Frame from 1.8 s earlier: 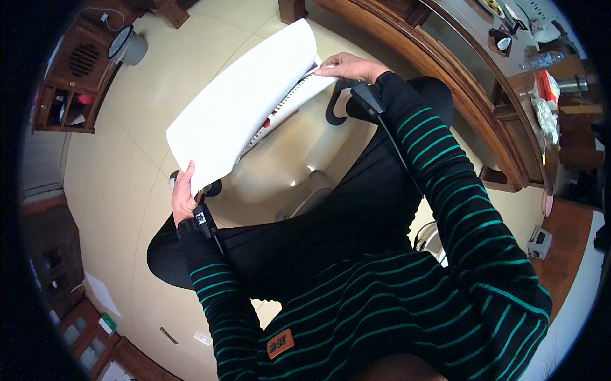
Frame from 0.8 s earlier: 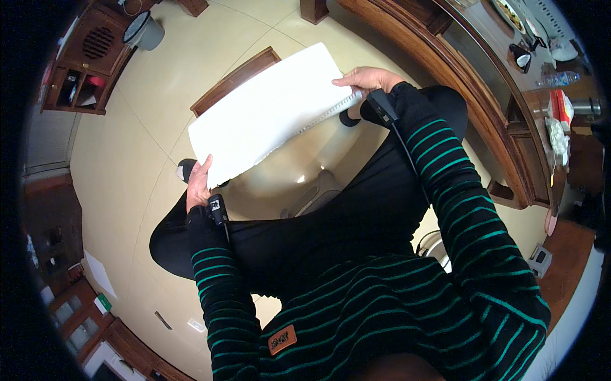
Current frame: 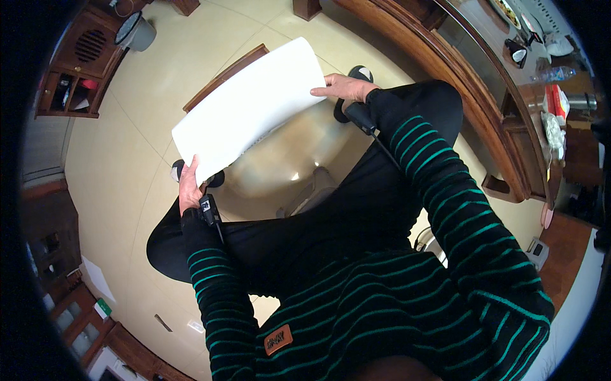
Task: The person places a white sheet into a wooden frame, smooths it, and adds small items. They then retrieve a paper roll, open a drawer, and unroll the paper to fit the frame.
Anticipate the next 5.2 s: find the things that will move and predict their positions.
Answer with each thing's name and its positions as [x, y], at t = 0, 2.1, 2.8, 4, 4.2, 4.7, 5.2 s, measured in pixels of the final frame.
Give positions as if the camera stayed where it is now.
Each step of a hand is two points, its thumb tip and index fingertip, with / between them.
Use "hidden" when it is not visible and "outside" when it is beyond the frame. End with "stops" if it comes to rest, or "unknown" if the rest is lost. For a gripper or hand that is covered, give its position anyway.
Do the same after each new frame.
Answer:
large white calendar sheet: [250, 107] [258, 114] [257, 125] [256, 131] [256, 129] [262, 130] [263, 132]
left hand: [196, 156]/[199, 153] [204, 154]/[204, 151] [222, 165]/[213, 162] [229, 173]/[226, 172] stops
right hand: [310, 93]/[310, 93] [318, 85]/[321, 89] [313, 110]/[313, 114] [317, 120]/[313, 120] [320, 104]/[316, 94] [309, 106]/[317, 113] [314, 115]/[318, 127]

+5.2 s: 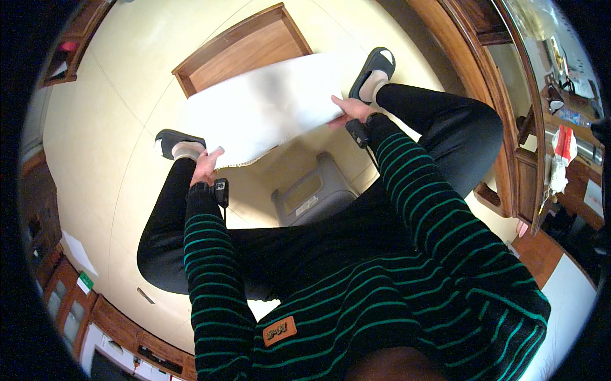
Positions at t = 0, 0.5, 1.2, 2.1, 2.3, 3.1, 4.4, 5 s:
large white calendar sheet: [267, 108] [268, 105] [268, 96] [262, 93] [263, 92] [262, 89] [248, 74] [249, 48]
left hand: [224, 149]/[220, 148] [219, 144]/[218, 141] [219, 140]/[219, 143] [221, 140]/[226, 148] [218, 140]/[221, 148] [210, 145]/[210, 143] [215, 141]/[203, 123] [185, 141]/[186, 123]
right hand: [330, 96]/[330, 109] [336, 102]/[334, 106] [340, 105]/[337, 109] [337, 91]/[337, 100] [338, 88]/[339, 97] [332, 87]/[335, 88] [319, 66]/[314, 52] [342, 23]/[324, 21]

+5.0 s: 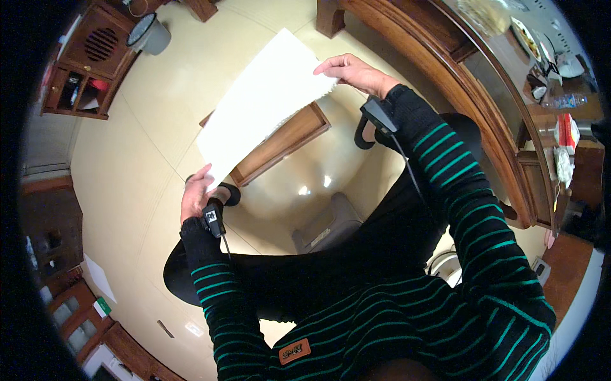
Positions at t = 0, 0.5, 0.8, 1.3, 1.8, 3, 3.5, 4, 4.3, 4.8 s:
large white calendar sheet: [260, 103] [300, 154] [325, 175] [311, 200] [302, 201] [302, 199] [306, 195] [304, 194] stops
left hand: [212, 181]/[213, 166] [258, 210]/[259, 200] [273, 176]/[268, 162] [269, 198]/[260, 194] [248, 206]/[240, 198] [247, 174]/[240, 173] [249, 166]/[240, 169] [239, 163]/[229, 157] [234, 163]/[227, 158] [231, 162]/[224, 155]
right hand: [328, 74]/[314, 75] [315, 114]/[317, 105] [301, 166]/[299, 155] [294, 167]/[285, 172] [300, 170]/[279, 174] [276, 154]/[279, 151] [279, 152]/[279, 151] [271, 156]/[265, 152] [267, 155]/[268, 152] [268, 158]/[274, 144]

